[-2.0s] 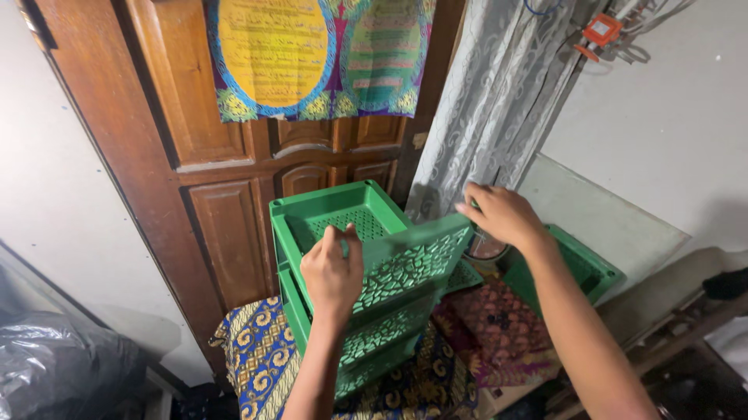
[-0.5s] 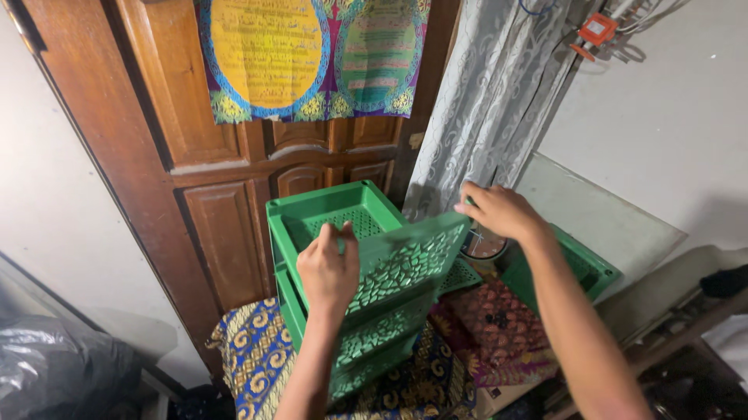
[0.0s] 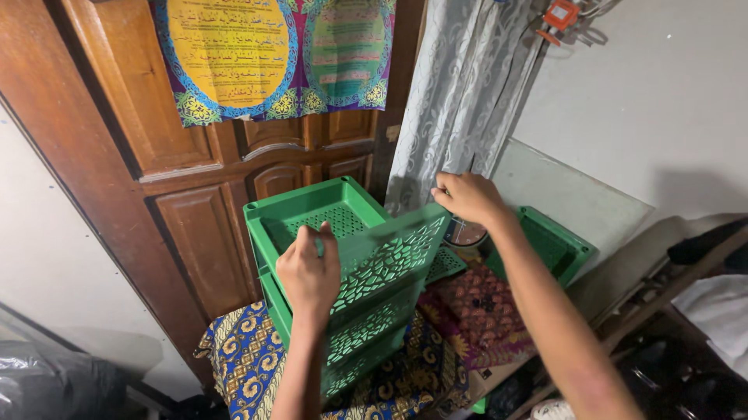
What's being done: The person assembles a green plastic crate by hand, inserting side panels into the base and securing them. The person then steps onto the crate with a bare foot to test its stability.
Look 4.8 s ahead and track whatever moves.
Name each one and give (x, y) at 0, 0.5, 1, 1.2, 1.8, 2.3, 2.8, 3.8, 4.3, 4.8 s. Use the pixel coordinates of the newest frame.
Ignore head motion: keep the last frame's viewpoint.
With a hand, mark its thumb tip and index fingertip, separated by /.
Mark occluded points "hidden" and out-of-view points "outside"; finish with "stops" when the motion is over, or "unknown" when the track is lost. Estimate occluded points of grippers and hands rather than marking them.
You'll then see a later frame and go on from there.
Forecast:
left hand: (327, 227)/(320, 243) (329, 226)/(321, 244) (331, 226)/(322, 245) (331, 228)/(324, 241) (329, 224)/(322, 245) (329, 241)/(317, 252) (321, 299)/(313, 302) (338, 293)/(316, 294) (331, 295)/(308, 293) (323, 299)/(309, 300)
right hand: (436, 194)/(448, 193) (439, 201)/(447, 197) (437, 201)/(449, 197) (436, 202)/(442, 199) (433, 199)/(447, 206) (454, 213)/(444, 216) (439, 237)/(431, 239) (443, 230)/(425, 239) (434, 239)/(430, 232) (437, 232)/(430, 233)

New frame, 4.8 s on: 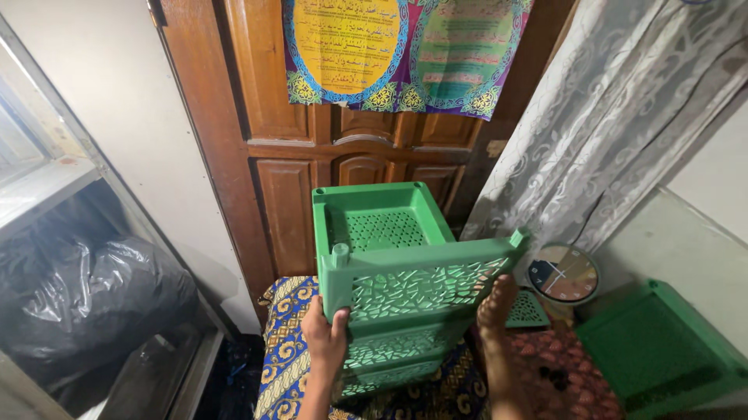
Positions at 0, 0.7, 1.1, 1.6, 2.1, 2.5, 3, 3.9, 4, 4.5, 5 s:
left hand: (349, 303)/(337, 298) (351, 301)/(336, 297) (357, 308)/(334, 293) (354, 309)/(335, 299) (353, 308)/(334, 303) (345, 303)/(333, 298) (343, 297)/(330, 297) (342, 296)/(329, 294) (342, 296)/(329, 297) (336, 297)/(332, 298) (328, 310)/(327, 297)
right hand: (502, 276)/(494, 274) (502, 281)/(500, 274) (514, 280)/(506, 284) (501, 285)/(501, 276) (492, 290)/(491, 282) (496, 288)/(483, 287) (495, 292)/(483, 290) (499, 292)/(484, 291) (494, 292)/(480, 292) (498, 293)/(480, 293) (486, 294)/(480, 292)

